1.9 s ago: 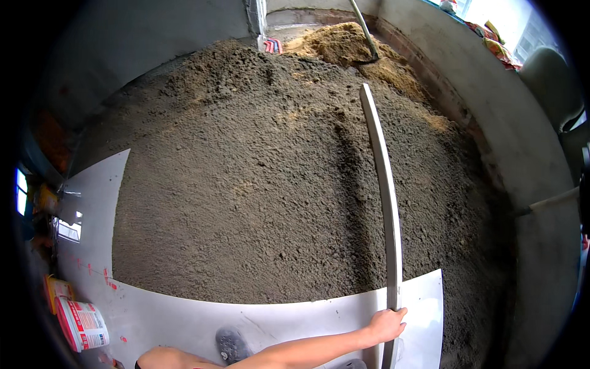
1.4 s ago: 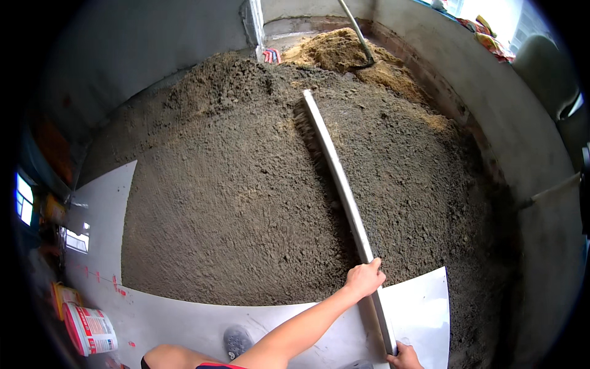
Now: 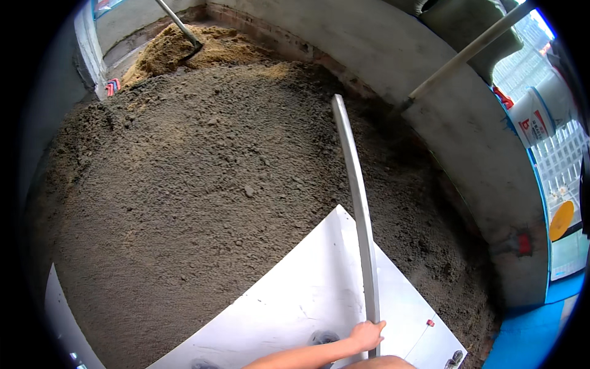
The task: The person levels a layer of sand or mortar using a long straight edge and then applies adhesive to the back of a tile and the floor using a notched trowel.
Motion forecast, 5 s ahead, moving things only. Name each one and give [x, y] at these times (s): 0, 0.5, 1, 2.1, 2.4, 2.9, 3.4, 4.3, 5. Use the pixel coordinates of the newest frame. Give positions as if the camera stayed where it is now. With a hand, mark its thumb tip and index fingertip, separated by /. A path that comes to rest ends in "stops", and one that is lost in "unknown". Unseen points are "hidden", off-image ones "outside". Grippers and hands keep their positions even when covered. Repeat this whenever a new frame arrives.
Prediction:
long aluminum straight edge: [365, 235] [344, 217] [305, 216] [260, 201] [219, 217] [175, 298] [189, 258] [238, 228] [358, 219]
left hand: [383, 338]/[381, 326] [361, 256]/[358, 255] [332, 254]/[326, 254] [282, 224]/[278, 223] [246, 240]/[243, 240] [225, 301]/[220, 304] [239, 277]/[232, 277] [294, 271]/[285, 268] [371, 289]/[370, 276]
right hand: outside/[368, 366] [354, 347]/[358, 340] [350, 341]/[353, 333] [328, 313]/[334, 304] [317, 318]/[325, 307] [330, 307]/[315, 295] [329, 322]/[324, 309] [350, 330]/[348, 316] [366, 348]/[369, 344]

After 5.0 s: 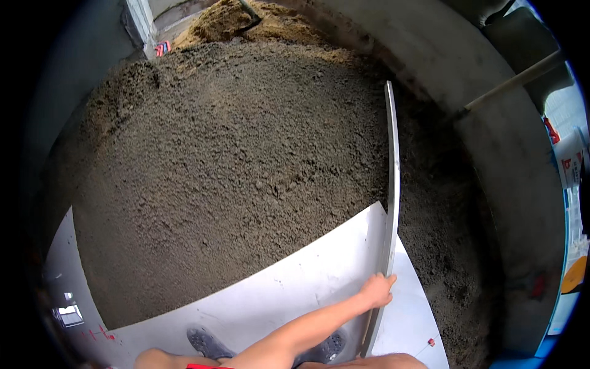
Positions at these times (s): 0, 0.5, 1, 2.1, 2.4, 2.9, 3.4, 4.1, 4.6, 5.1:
long aluminum straight edge: [392, 220] [382, 209] [400, 246] [367, 198] [335, 203] [308, 196] [244, 265] [251, 250] [315, 145] [381, 65]
left hand: [388, 292]/[390, 279] [388, 304]/[386, 288] [375, 352]/[388, 339] [379, 246]/[382, 234] [358, 241]/[360, 229] [331, 226]/[335, 220] [272, 291]/[271, 286] [280, 273]/[283, 268] [335, 203]/[341, 203] [199, 329]/[198, 316]
right hand: [366, 351]/[369, 347] [360, 353]/[363, 349] [376, 366]/[380, 361] [407, 348]/[410, 343] [422, 327]/[422, 317] [421, 310]/[421, 297] [421, 299]/[413, 282] [406, 320]/[404, 308] [380, 321]/[396, 297] [445, 206]/[460, 176]

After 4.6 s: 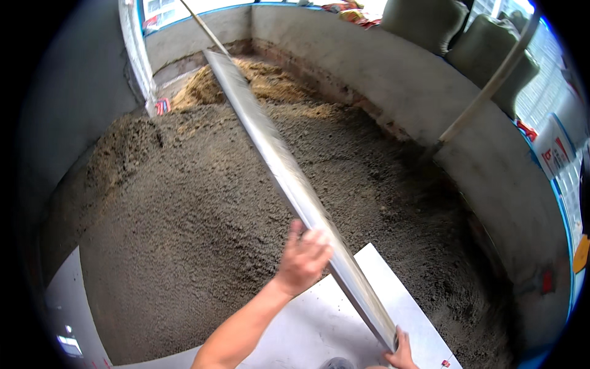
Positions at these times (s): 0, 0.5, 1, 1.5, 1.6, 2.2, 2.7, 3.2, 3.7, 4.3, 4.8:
long aluminum straight edge: [305, 203] [376, 112] [320, 157] [396, 133] [363, 154] [381, 201] [146, 342] stops
left hand: [323, 250]/[329, 249] [210, 359]/[210, 348] outside/[201, 359] outside/[201, 365] outside/[197, 367] outside outside/[173, 365] outside outside outside outside
right hand: [385, 353]/[398, 329] [430, 238]/[442, 207] [414, 234]/[420, 200] [441, 234]/[457, 211] [421, 252]/[440, 224] [406, 317]/[430, 293] [389, 272]/[400, 253] [244, 311]/[232, 297] [230, 327]/[222, 326] [169, 349]/[166, 341] outside

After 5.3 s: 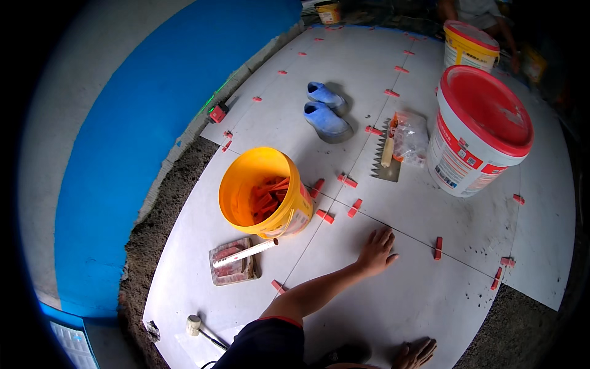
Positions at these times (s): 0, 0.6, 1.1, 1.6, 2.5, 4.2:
notched trowel with wooden handle: [387, 153] [367, 153] [365, 148] [361, 208] [484, 353] outside
left hand: [396, 253]/[393, 236] [371, 147]/[359, 140] [368, 136]/[369, 135] [351, 192]/[349, 194] outside/[438, 367] [499, 298]/[506, 272]
right hand: [404, 345]/[430, 339] [404, 349]/[425, 340] [456, 361]/[470, 359] [383, 293]/[400, 277] [464, 359]/[458, 356] outside

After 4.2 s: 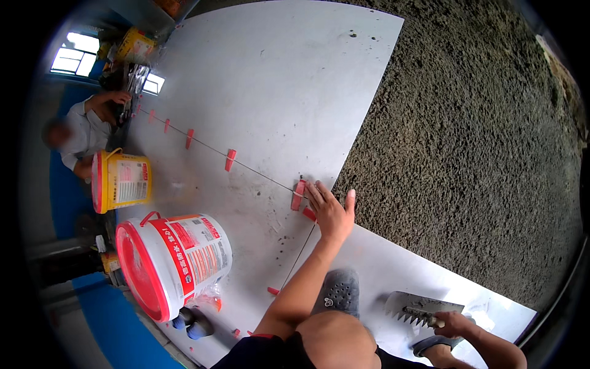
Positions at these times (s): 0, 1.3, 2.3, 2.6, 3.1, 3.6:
notched trowel with wooden handle: [424, 314] [418, 310] [473, 72] [424, 17] [413, 13] [445, 65]
left hand: [359, 197]/[325, 184] [299, 69]/[273, 68] [340, 61]/[325, 48] [339, 65]/[324, 51] [342, 63]/[326, 49] [337, 60]/[324, 46]
right hand: [436, 332]/[434, 320] [424, 328]/[427, 319] [481, 77]/[481, 87] [424, 10]/[427, 17] [414, 0]/[415, 5] [447, 79]/[450, 78]

